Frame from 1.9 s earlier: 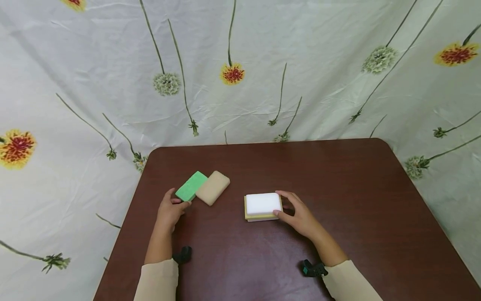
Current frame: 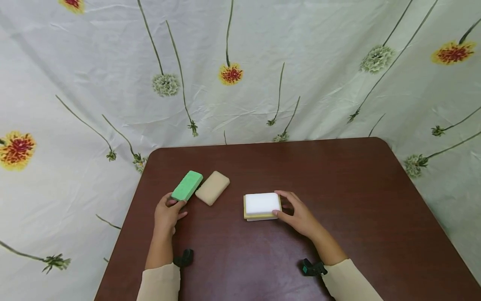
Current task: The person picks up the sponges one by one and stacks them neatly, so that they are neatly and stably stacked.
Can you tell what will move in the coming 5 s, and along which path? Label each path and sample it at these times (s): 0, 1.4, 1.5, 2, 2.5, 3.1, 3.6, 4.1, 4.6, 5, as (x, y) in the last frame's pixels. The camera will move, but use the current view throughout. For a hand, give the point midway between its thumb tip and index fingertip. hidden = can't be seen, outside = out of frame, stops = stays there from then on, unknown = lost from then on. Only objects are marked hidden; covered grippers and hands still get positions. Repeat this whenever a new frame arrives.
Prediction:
green sponge: (187, 186) (202, 180) (205, 181) (218, 186) (230, 191) (249, 197) (258, 200) (262, 201) stops
left hand: (171, 195) (183, 191) (185, 191) (196, 195) (207, 198) (224, 200) (232, 201) (237, 201) stops

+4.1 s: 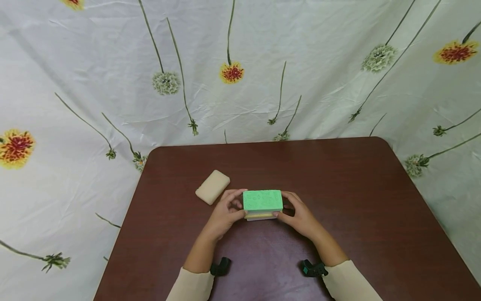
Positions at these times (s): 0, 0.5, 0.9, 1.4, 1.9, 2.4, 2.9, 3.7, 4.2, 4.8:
left hand: (238, 200) (238, 201) (238, 201) (238, 200) (237, 200) (233, 198) (215, 190) (198, 192) stops

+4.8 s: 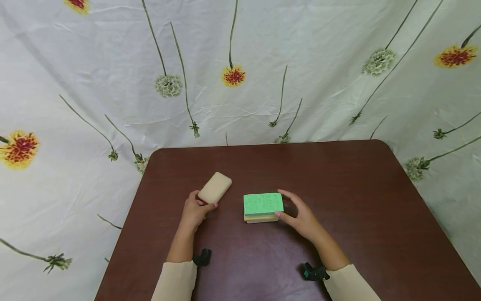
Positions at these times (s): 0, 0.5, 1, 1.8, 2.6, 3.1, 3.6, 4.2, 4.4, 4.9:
beige sponge: (215, 188) (215, 189) (216, 190) (215, 188) (220, 184) (225, 184) (235, 186) (251, 194) (255, 195) (261, 198)
left hand: (199, 197) (198, 198) (197, 198) (195, 195) (197, 193) (201, 190) (210, 191) (226, 195) (230, 196) (235, 198)

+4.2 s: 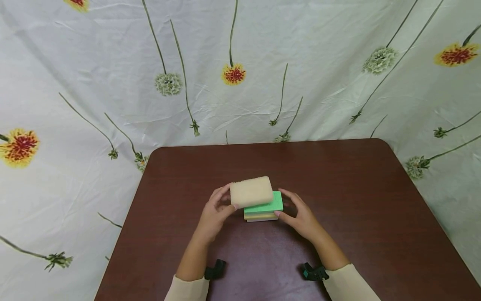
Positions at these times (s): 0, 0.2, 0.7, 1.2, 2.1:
beige sponge: (251, 192) (255, 194) (261, 197) stops
left hand: (226, 194) (230, 195) (235, 196) stops

